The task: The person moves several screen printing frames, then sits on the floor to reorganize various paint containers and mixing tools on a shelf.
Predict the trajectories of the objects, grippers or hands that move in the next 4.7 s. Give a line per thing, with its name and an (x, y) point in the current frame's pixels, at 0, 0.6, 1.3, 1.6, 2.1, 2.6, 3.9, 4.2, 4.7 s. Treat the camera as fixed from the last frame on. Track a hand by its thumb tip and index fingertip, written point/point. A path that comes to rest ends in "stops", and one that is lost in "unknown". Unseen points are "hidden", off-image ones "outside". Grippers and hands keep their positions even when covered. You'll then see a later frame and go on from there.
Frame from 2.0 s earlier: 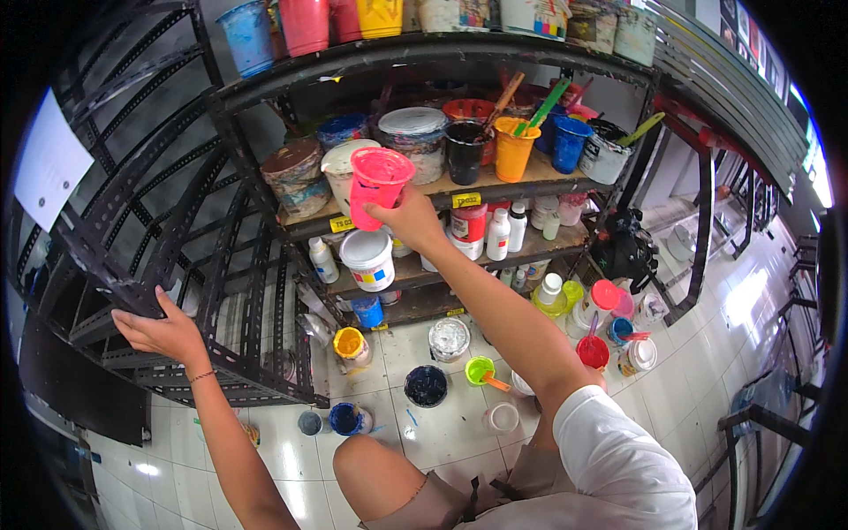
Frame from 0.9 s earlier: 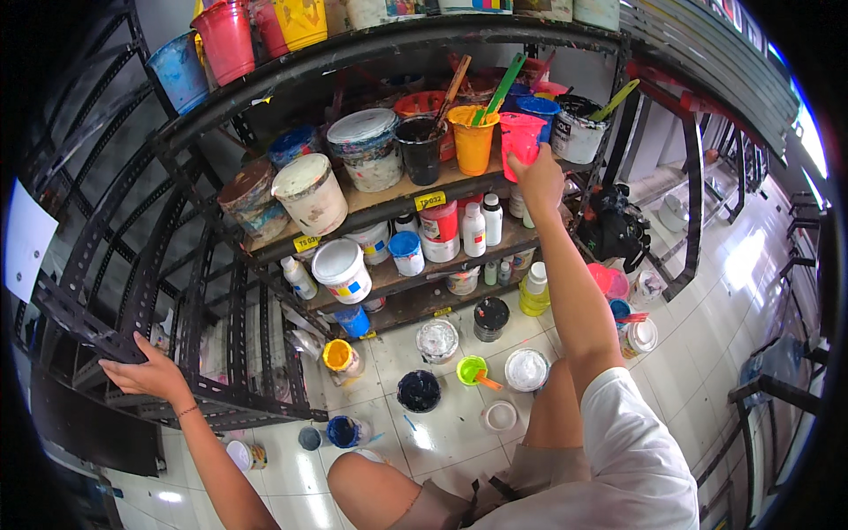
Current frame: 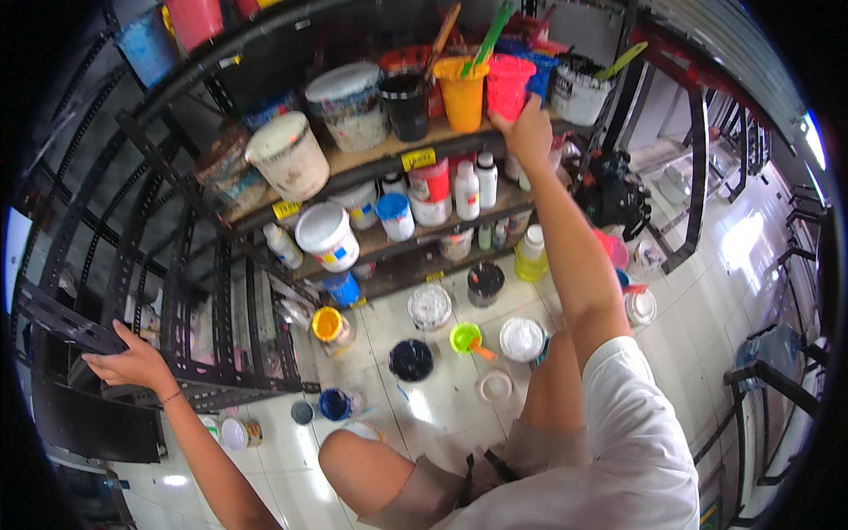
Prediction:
lime green cup with orange spatula: (465, 339) (465, 339) (465, 339) (465, 339) (465, 339) (466, 341) (80, 119) (103, 85) (127, 67)
left hand: (114, 318)/(84, 355) (104, 319)/(76, 361) (460, 354)/(456, 345) (460, 355)/(458, 348) (470, 362)/(453, 350) (476, 349)/(466, 337) (92, 108)/(85, 125) (110, 77)/(106, 99) (138, 61)/(125, 81)
right hand: (491, 114)/(529, 103) (562, 279)/(563, 274) (528, 203)/(540, 187) (522, 130)/(531, 114) (534, 272)/(538, 256) (536, 293)/(540, 270) (570, 263)/(576, 243) (607, 301)/(613, 277) (640, 335)/(643, 315)

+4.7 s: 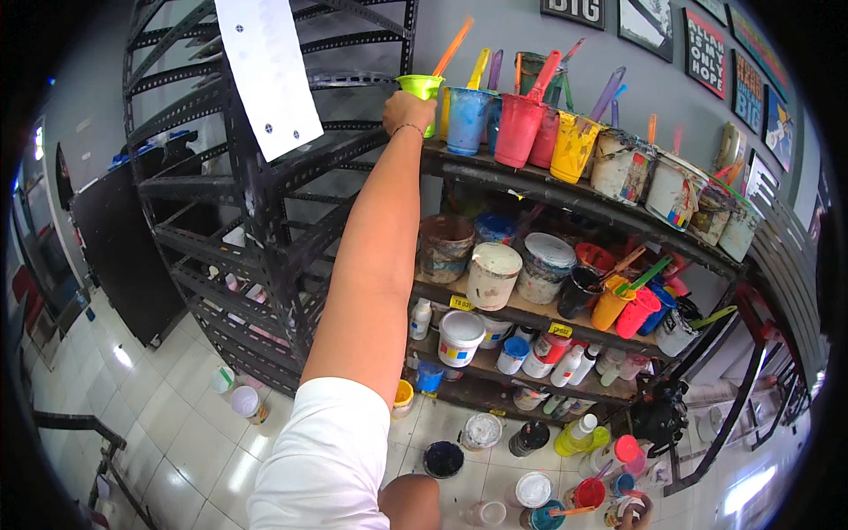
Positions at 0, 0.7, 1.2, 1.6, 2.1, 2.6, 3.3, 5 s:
left hand: (434, 105)/(410, 105) (439, 114)/(416, 111) (441, 119)/(413, 116) (436, 113)/(410, 113) (480, 139)/(448, 131) (461, 122)/(426, 113) (443, 135)/(409, 122) (374, 450)/(380, 445)
right hand: (627, 510)/(635, 498) (629, 518)/(643, 505) (623, 516)/(638, 503) (619, 514)/(634, 501) (616, 507)/(633, 492) (615, 509)/(630, 494) (608, 515)/(622, 503) (505, 490)/(506, 475)

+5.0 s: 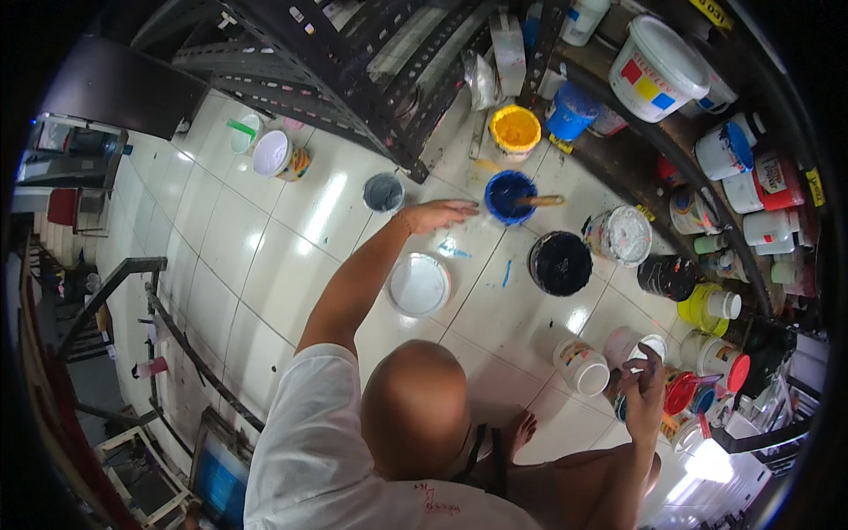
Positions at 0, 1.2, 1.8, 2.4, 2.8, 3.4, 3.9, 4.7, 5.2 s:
open tub of dark navy paint: (560, 262) (560, 262) (573, 211) (574, 201) stops
small white jar: (583, 368) (583, 368) (583, 368) (614, 336) (633, 322) stops
translucent paint tub: (631, 350) (631, 350) (631, 350) (631, 350) (631, 350) (631, 350) (633, 348) (662, 330) (662, 330)
round paint-smeared white lid: (648, 352) (648, 352) (648, 352) (648, 352) (648, 352) (648, 352) (644, 351) (673, 334) (673, 334)
left hand: (463, 219)/(473, 210) (470, 272)/(471, 274) (533, 244)/(534, 244) (552, 312)/(573, 333) (549, 315)/(550, 333) (523, 290)/(511, 291) (547, 304)/(536, 296) (534, 350)/(535, 317) (544, 360)/(555, 329)
right hand: (631, 375)/(641, 346) (640, 385)/(656, 356) (655, 379)/(667, 347) (689, 379)/(697, 351) (721, 373)/(727, 348) (573, 395)/(579, 381) (601, 338)/(596, 329) (635, 274)/(672, 292) (642, 271)/(669, 285)

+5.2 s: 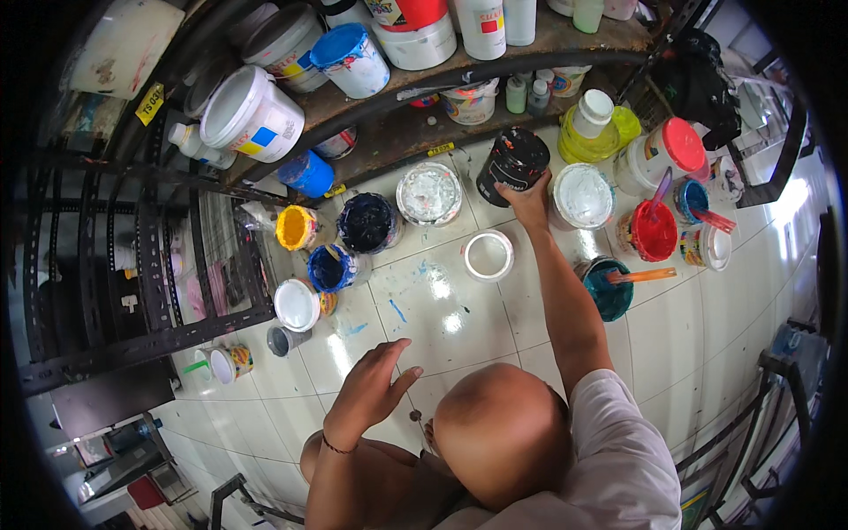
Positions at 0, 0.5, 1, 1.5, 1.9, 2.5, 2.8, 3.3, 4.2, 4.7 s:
translucent paint tub: (578, 200) (578, 200) (578, 200) (578, 200) (578, 200) (569, 194) (529, 160) stops
round paint-smeared white lid: (583, 195) (583, 195) (583, 195) (583, 195) (583, 195) (569, 186) (526, 146) (526, 146) (522, 142) (533, 130)
black lidded can: (513, 167) (507, 171) (431, 298) (428, 311) stops
teal paint tub with orange spatula: (607, 289) (607, 289) (607, 289) (607, 289) (607, 289) (607, 289) (607, 289) (597, 262) (594, 193) (594, 193)
left hand: (417, 374)/(406, 343) (420, 372)/(411, 344) (407, 387)/(389, 398) (407, 395)/(394, 400) (389, 391)/(382, 397) (389, 382)/(386, 383) (394, 380)/(391, 379) (404, 371)/(396, 370) (404, 367)/(398, 364) (411, 372)/(403, 371)
right hand: (498, 186)/(538, 161) (496, 191)/(527, 165) (444, 341)/(460, 260) (451, 321)/(453, 282) (520, 287)/(533, 271) (546, 221)/(576, 217) (526, 217)/(540, 199) (578, 290)/(594, 281) (549, 161)/(543, 162) (551, 136)/(547, 135)

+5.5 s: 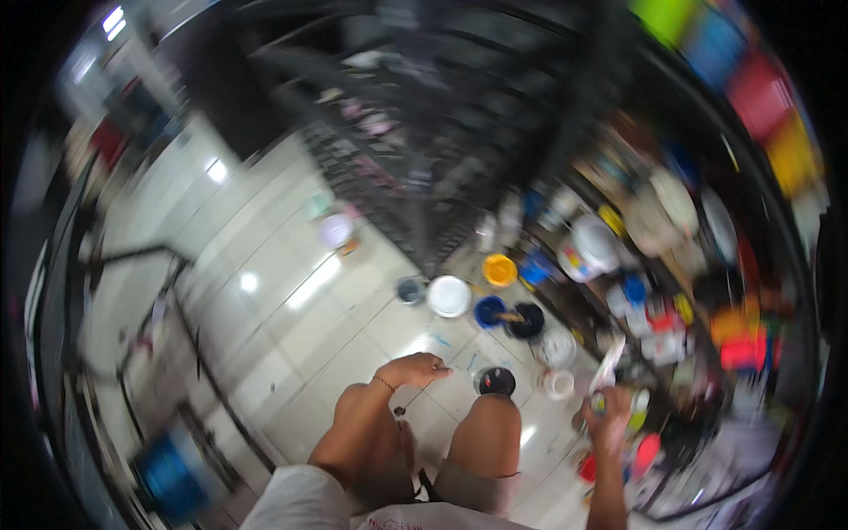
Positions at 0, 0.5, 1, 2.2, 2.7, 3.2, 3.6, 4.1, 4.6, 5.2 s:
round paint-smeared white lid: (608, 364) (494, 319) (196, 216) (114, 103) (130, 92) (113, 125) (96, 145) (81, 173) (67, 210) hidden
left hand: (448, 371)/(437, 371) (329, 380)/(340, 385) (224, 365)/(248, 368) (76, 177)/(81, 182) (93, 147)/(96, 153) (123, 210)/(128, 216) (96, 220)/(101, 224) (81, 230)/(86, 234) (90, 242)/(93, 242) (90, 240)/(96, 235)
right hand: (587, 401)/(597, 392) (505, 380)/(506, 359) (180, 281)/(172, 250) (113, 106)/(113, 102) (129, 94)/(129, 92) (113, 125)/(114, 123) (97, 144)/(97, 142) (82, 173)/(82, 173) (68, 209)/(68, 208) (90, 186)/(93, 187)

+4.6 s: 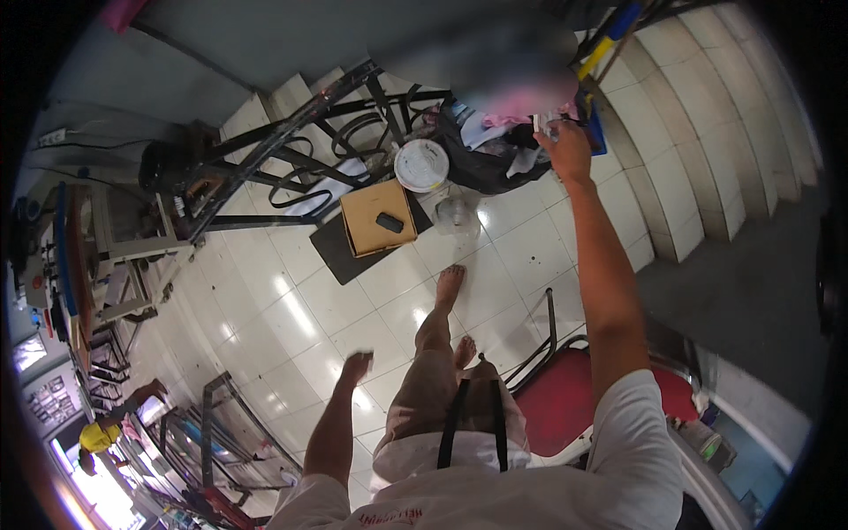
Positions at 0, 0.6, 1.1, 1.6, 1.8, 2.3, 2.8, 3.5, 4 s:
clear plastic bag: (454, 216) (454, 216) (454, 216) (467, 212) (473, 206) (554, 293) (604, 428) (582, 408) (588, 461)
left hand: (376, 348)/(378, 355) (450, 209)/(463, 225) (433, 206)/(447, 216) (436, 201)/(458, 209) (439, 197)/(463, 210) (497, 265)/(528, 311) (623, 383)/(610, 417) (588, 398)/(565, 411) (619, 438)/(598, 446)
right hand: (541, 137)/(554, 131) (572, 301)/(568, 300) (556, 344)/(543, 340) (555, 341)/(538, 338) (559, 344)/(541, 340) (567, 428)/(551, 411) (540, 492)/(532, 476) (496, 506)/(490, 490) outside

